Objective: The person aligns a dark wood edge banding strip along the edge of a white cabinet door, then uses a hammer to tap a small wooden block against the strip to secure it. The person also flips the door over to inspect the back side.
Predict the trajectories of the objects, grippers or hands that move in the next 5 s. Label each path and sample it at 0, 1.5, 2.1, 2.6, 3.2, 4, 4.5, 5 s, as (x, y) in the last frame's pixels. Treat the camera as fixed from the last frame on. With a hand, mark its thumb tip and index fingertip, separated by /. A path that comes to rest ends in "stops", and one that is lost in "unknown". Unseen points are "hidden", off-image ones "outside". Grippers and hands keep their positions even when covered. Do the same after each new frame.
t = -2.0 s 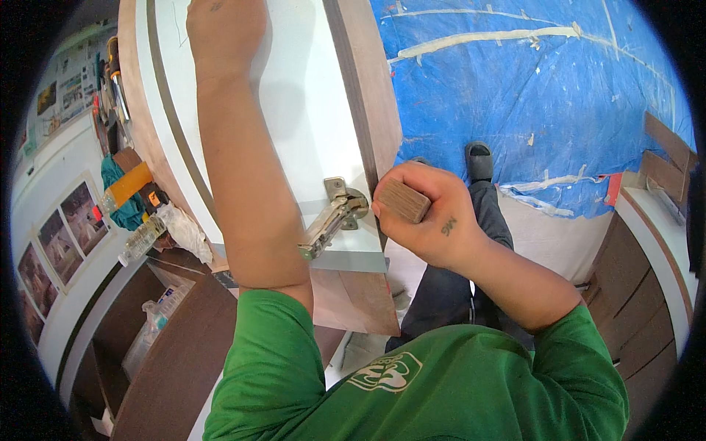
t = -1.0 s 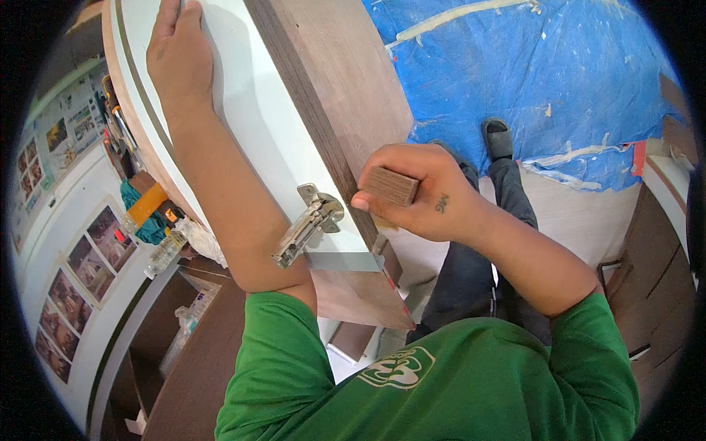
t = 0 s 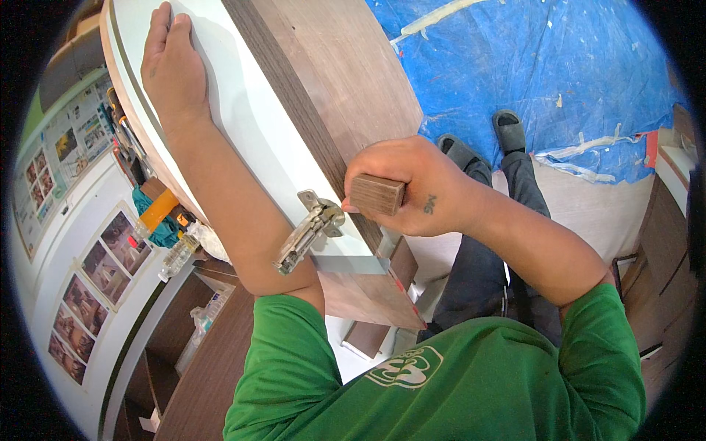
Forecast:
long laminated wooden block: (376, 195) (375, 185) (384, 180) (426, 170) (370, 167) (336, 25) (86, 148) (142, 138)
right hand: (358, 210)/(357, 194) (348, 207)/(365, 181) (370, 213)/(376, 175) (418, 57)/(379, 97) (359, 184)/(362, 147) outside (102, 170)/(99, 198) (178, 166)/(176, 177)

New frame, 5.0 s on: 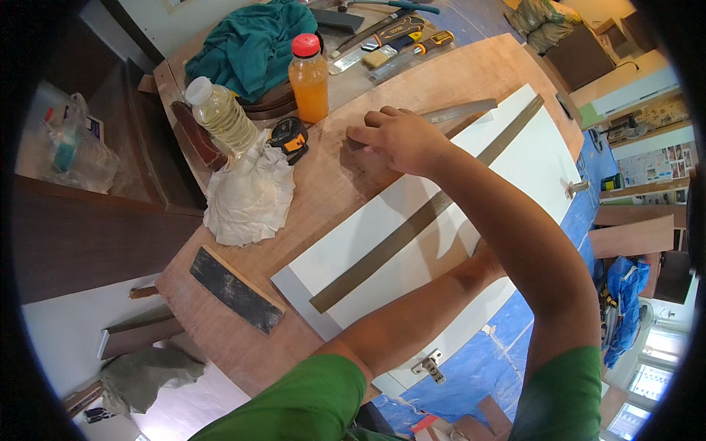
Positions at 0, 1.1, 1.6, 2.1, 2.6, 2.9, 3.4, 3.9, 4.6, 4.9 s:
long laminated wooden block: (426, 119) (412, 113) stops
claw hammer with teal grip: (395, 6) (389, 1) (383, 3) (558, 98) (537, 304) (475, 332) (468, 336) (514, 293) (480, 320) (522, 280)
left hand: (530, 258)/(527, 230) (533, 238)/(533, 228) (532, 241)/(531, 231) (522, 224)/(523, 220) (514, 209)/(518, 205) (509, 205)/(514, 194) (503, 211)/(506, 196) (500, 216)/(506, 201) stops
right hand: (369, 147)/(351, 135) (411, 8)/outside (416, 9)/(413, 1) (552, 70)/(545, 63) (523, 310)/(500, 312) (460, 344)/(448, 343) (452, 345)/(442, 344) (491, 305)/(476, 314) (465, 328)/(453, 334) (502, 290)/(484, 300)

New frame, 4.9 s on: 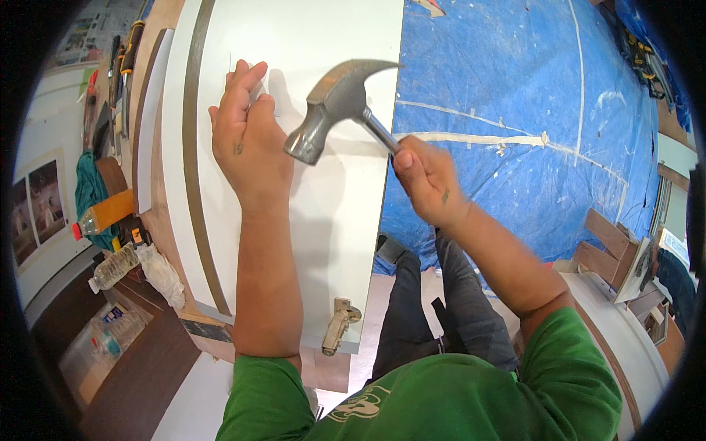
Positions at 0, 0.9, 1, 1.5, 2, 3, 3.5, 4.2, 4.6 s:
claw hammer with teal grip: (377, 128) (368, 196) (378, 156) (401, 16) outside outside (404, 90) (407, 89) (397, 172)
left hand: (260, 97)/(265, 66) (291, 88)/(277, 55) (301, 89)/(283, 53) (331, 93)/(297, 53) (328, 92)/(292, 54) (330, 90)/(298, 51) (329, 89)/(298, 49) (318, 86)/(298, 50) (311, 83)/(296, 46)
right hand: (396, 151)/(400, 174) (389, 200)/(401, 210) (394, 168)/(402, 185) (415, 33)/(411, 74) outside/(411, 14) outside/(421, 37) (414, 106)/(419, 138) (411, 120)/(417, 151) (411, 201)/(402, 209)

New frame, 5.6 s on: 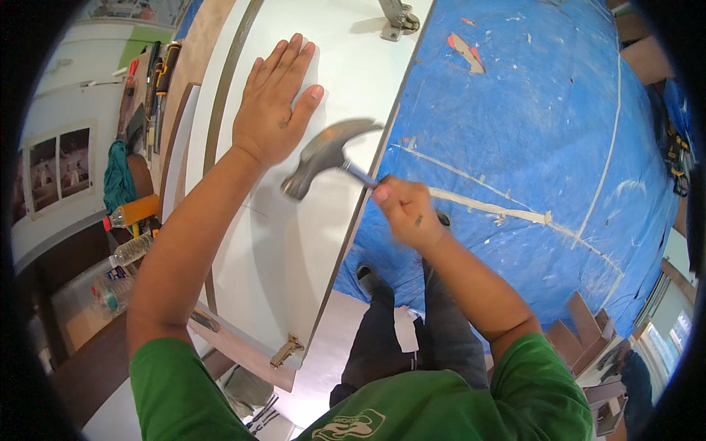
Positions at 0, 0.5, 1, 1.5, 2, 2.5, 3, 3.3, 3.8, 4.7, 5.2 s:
claw hammer with teal grip: (360, 174) (395, 79) (393, 59) (386, 113) (354, 173) (466, 123) (441, 98) (447, 89) (459, 67) (447, 13) (442, 3)
left hand: (318, 88)/(311, 46) (317, 92)/(312, 48) (316, 91)/(312, 48) (317, 91)/(314, 48) (317, 91)/(311, 49) (315, 88)/(301, 49) (322, 84)/(302, 47) (321, 91)/(311, 49) (318, 94)/(309, 54) outside outside/(384, 4)
right hand: (373, 188)/(385, 206) (409, 90)/(420, 120) (410, 69)/(426, 95) (392, 127)/(405, 146) (365, 190)/(376, 195) (418, 141)/(414, 149) (395, 120)/(405, 130) (402, 109)/(409, 121) (422, 80)/(419, 88) (452, 27)/(435, 58) (446, 13)/(439, 46)

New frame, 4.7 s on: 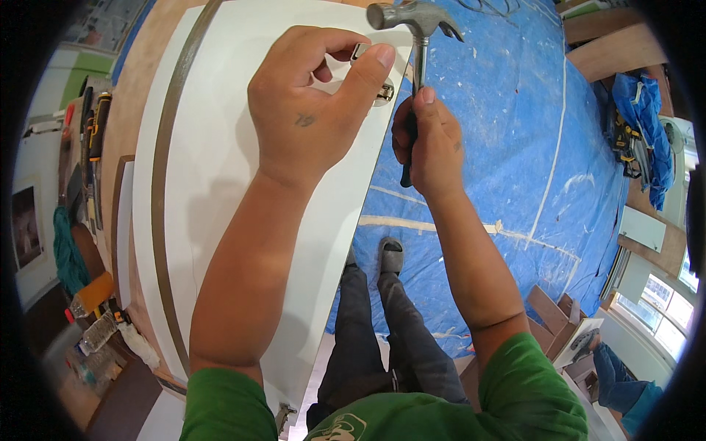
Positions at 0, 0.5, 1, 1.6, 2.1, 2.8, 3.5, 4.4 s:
claw hammer with teal grip: (420, 66) (413, 50) (421, 11) (421, 17) (411, 59) (414, 96) (431, 148) (442, 144)
left hand: (385, 56)/(363, 53) (381, 59)/(353, 65) (380, 59)/(356, 69) (375, 49)/(358, 65) (304, 33)/(328, 72) (289, 40)/(332, 82) (275, 26)/(317, 62) (309, 23)/(329, 59)
right hand: (425, 85)/(402, 120) (419, 66)/(405, 103) (429, 22)/(411, 61) (431, 26)/(413, 68) (418, 77)/(399, 119) (419, 112)/(392, 152) (440, 145)/(409, 160) (469, 115)/(426, 123)

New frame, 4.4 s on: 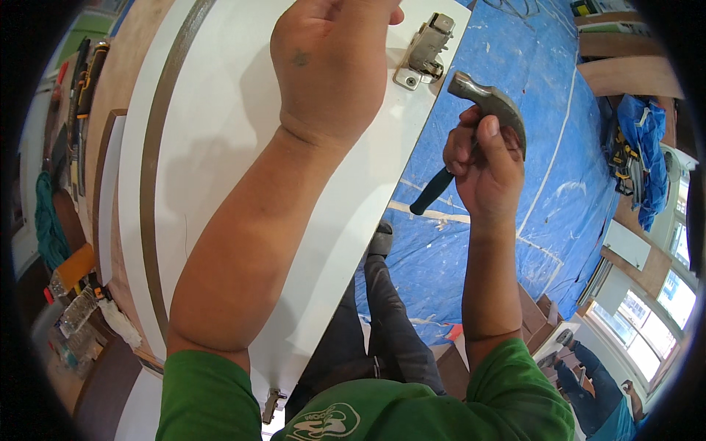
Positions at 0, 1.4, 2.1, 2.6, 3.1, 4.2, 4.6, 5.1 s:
claw hammer with teal grip: (477, 135) (475, 144) (518, 210) (494, 233) (476, 243) (441, 119) (437, 99) (440, 97)
left hand: outside/(395, 22) outside/(441, 14) outside (388, 100)/outside (418, 109)/(365, 11) (412, 126)/(381, 82) (403, 118)/(374, 96) (388, 43)/(391, 58)
right hand: (510, 111)/(463, 110) (458, 109)/(452, 130) (574, 203)/(519, 191) (511, 211)/(497, 194) (485, 219)/(476, 210) (445, 125)/(420, 136) (446, 101)/(430, 111) (443, 98)/(431, 126)

